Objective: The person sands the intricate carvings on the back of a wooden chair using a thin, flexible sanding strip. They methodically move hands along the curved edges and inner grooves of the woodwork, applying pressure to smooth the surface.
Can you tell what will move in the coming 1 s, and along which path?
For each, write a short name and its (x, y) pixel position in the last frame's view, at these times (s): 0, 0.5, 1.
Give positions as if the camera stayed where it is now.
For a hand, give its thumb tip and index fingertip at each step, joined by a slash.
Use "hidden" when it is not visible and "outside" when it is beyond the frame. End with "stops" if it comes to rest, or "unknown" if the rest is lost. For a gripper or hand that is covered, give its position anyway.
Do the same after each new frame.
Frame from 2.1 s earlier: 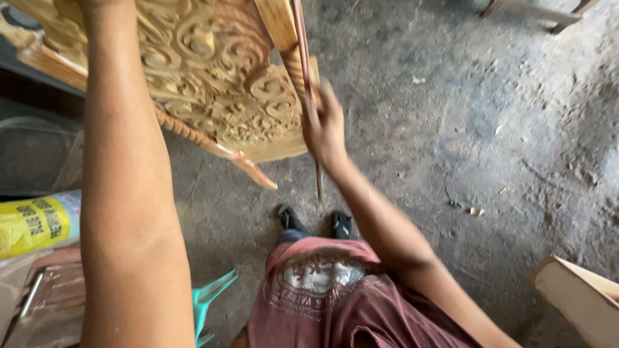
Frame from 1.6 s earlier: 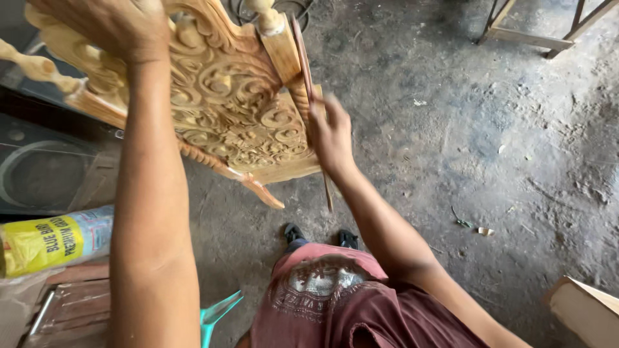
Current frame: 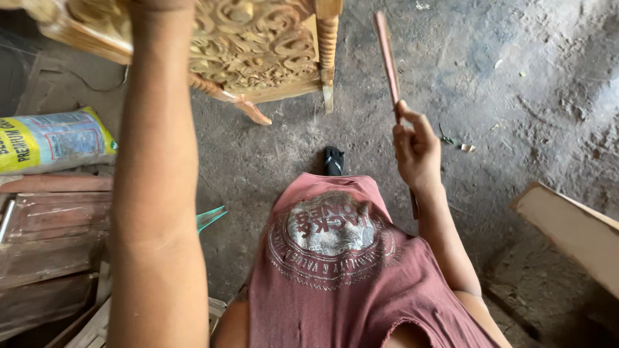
long reddish sanding stick: (399, 118) (351, 229) (284, 242)
right hand: (399, 125)/(400, 104) (348, 233)/(348, 212) (302, 253)/(285, 230)

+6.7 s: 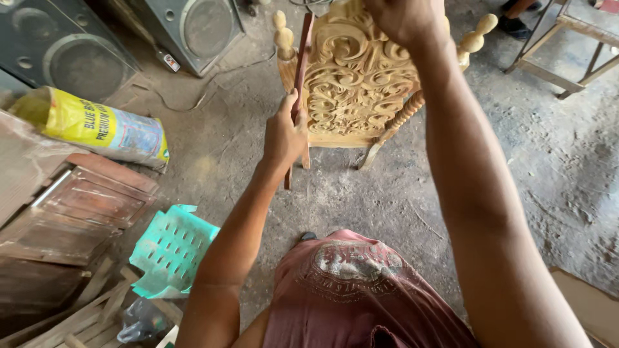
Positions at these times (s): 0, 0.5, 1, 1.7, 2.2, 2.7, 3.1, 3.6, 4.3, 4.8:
carved wooden chair: (356, 85) (370, 80) (360, 79) (353, 80) (361, 76) (368, 79) (362, 76) (365, 72) (354, 80) (367, 72)
long reddish sanding stick: (297, 102) (319, 101) (301, 102) (310, 103) (331, 45) (327, 64) (322, 78) (321, 34) (314, 37) (334, 79)
left hand: (301, 107)/(294, 86) (326, 99)/(324, 88) (308, 114)/(304, 88) (321, 117)/(310, 84) (335, 51)/(337, 17) (341, 71)/(328, 37) (324, 92)/(326, 53) (327, 34)/(328, 2) (323, 40)/(324, 14) (340, 102)/(333, 58)
right hand: outside/(377, 9) outside outside outside outside outside/(391, 1) outside outside outside outside

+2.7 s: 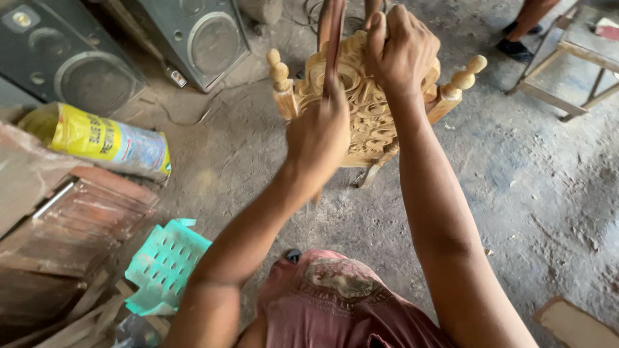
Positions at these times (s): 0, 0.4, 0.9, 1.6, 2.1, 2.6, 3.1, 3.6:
carved wooden chair: (368, 111) (362, 107) (364, 104) (354, 112) (367, 105) (379, 105) (380, 111) (367, 108)
long reddish sanding stick: (327, 97) (321, 112) (321, 68) (314, 72) (333, 112) (347, 76) (355, 77) (342, 128)
left hand: (341, 103)/(328, 71) (323, 125)/(325, 88) (327, 68)/(328, 39) (322, 75)/(324, 50) (339, 134)/(333, 91) (364, 95)/(348, 56) (365, 88)/(359, 61) (347, 142)/(340, 101)
right hand: (382, 12)/(391, 37) (392, 6)/(396, 25) (389, 5)/(394, 28) (385, 16)/(393, 36) (386, 2)/(398, 25) outside/(395, 8) outside/(395, 15) (392, 3)/(396, 17)

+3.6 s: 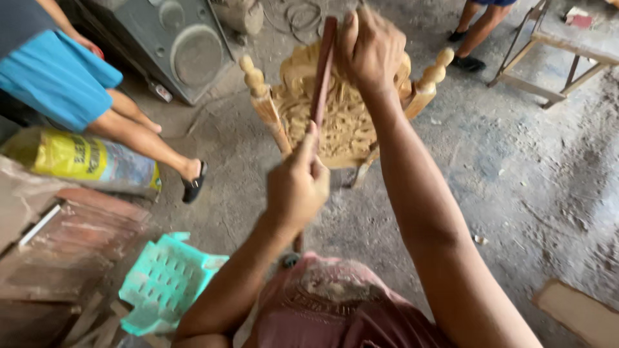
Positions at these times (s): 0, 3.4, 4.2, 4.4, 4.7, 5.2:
carved wooden chair: (340, 114) (305, 127) (305, 131) (293, 125) stops
long reddish sanding stick: (314, 135) (271, 153) (290, 139) (307, 97) (303, 95) (244, 185)
left hand: (321, 148)/(309, 110) (299, 100)/(294, 88) (331, 100)/(316, 84) (337, 102)/(319, 88) (337, 106)/(319, 91) (328, 118)/(317, 93)
right hand: (352, 16)/(359, 28) (266, 83)/(270, 81) (288, 127)/(311, 110) (299, 119)/(321, 96) (296, 121)/(316, 93) (245, 174)/(269, 155)

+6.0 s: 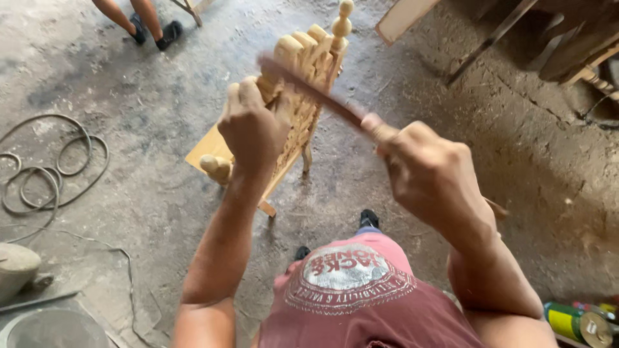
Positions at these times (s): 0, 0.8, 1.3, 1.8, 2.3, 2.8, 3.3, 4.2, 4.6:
carved wooden chair: (290, 121) (300, 106) (284, 112) (292, 93) (279, 112) (340, 123) (283, 155) (259, 152) (244, 143)
long reddish sanding stick: (382, 133) (308, 9) (232, 8) outside (176, 27) hidden hidden hidden (241, 69)
left hand: (286, 88)/(259, 89) (265, 84)/(232, 84) (227, 76)/(187, 77) (248, 72)/(211, 77) (251, 95)/(223, 98) unknown
right hand: (378, 139)/(368, 119) (314, 30)/outside (255, 31)/outside outside (210, 21)/(188, 29) (317, 174)/(304, 192) (341, 195)/(329, 210) unknown

